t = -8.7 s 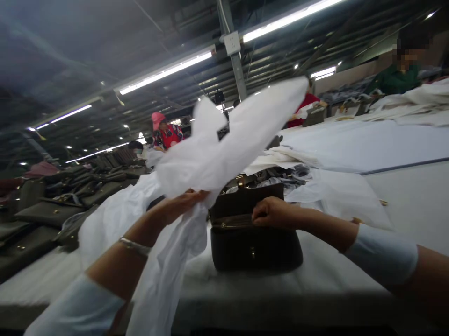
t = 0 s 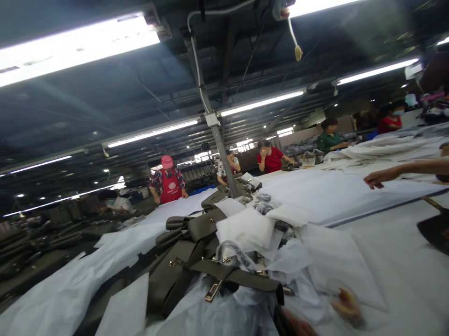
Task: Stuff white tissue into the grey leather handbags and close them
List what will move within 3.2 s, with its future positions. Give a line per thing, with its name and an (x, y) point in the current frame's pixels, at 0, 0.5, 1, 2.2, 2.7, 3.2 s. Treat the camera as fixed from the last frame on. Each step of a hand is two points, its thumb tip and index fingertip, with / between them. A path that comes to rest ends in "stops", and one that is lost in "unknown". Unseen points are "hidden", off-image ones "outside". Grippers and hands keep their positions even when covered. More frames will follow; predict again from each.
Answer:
grey leather handbag: hidden (236, 282) (253, 286) hidden (258, 262) (258, 262)

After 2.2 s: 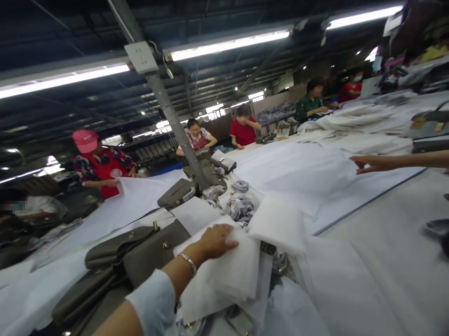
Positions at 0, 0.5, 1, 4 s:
bunch of coiled wrapped straps: (241, 207) (241, 207) (241, 207) (245, 230)
left hand: (237, 245)/(233, 227) (213, 266)/(217, 242) (224, 217)/(222, 206) (229, 223)/(228, 214)

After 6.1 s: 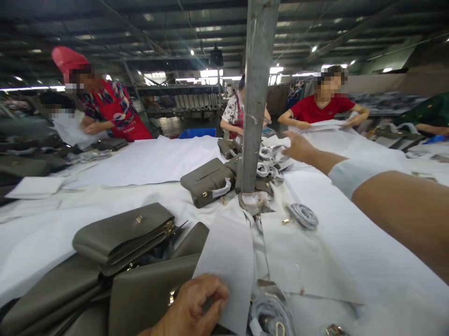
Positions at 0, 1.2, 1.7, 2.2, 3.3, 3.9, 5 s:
bunch of coiled wrapped straps: (276, 146) (285, 167) stops
pair of coiled wrapped straps: (270, 315) (274, 326) (309, 178) (277, 185) stops
right hand: (280, 152)/(279, 139) outside (320, 173)/(324, 181) (280, 264)/(277, 247) unknown

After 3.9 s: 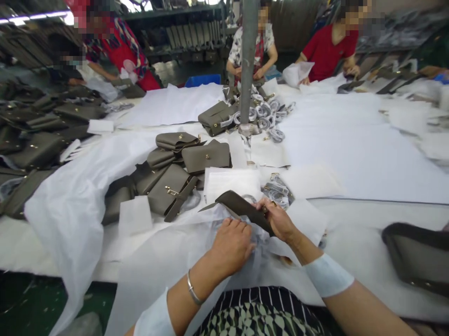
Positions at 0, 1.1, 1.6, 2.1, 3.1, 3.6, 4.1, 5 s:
grey leather handbag: (246, 213) (218, 229) (218, 224) (219, 239) (227, 228) stops
white tissue sheet: (193, 257) (187, 248) (188, 255) (189, 264) (164, 273) (159, 281) (163, 288) (153, 275)
left hand: (256, 246)/(252, 230) (223, 264)/(232, 250) unknown
right hand: (266, 200)/(259, 210) (242, 243)/(240, 240) (247, 239)/(243, 238) (247, 252)/(241, 245) (169, 245)/(167, 223) (171, 282)/(175, 256) unknown

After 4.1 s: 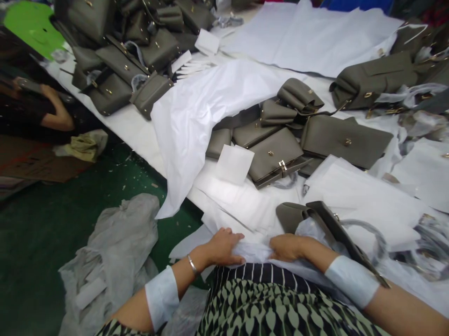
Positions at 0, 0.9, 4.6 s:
grey leather handbag: (326, 233) (326, 233) (320, 262)
white tissue sheet: (253, 250) (253, 239) (301, 211)
left hand: (245, 264)/(244, 238) (231, 240)/(236, 233) (292, 242)/(307, 244)

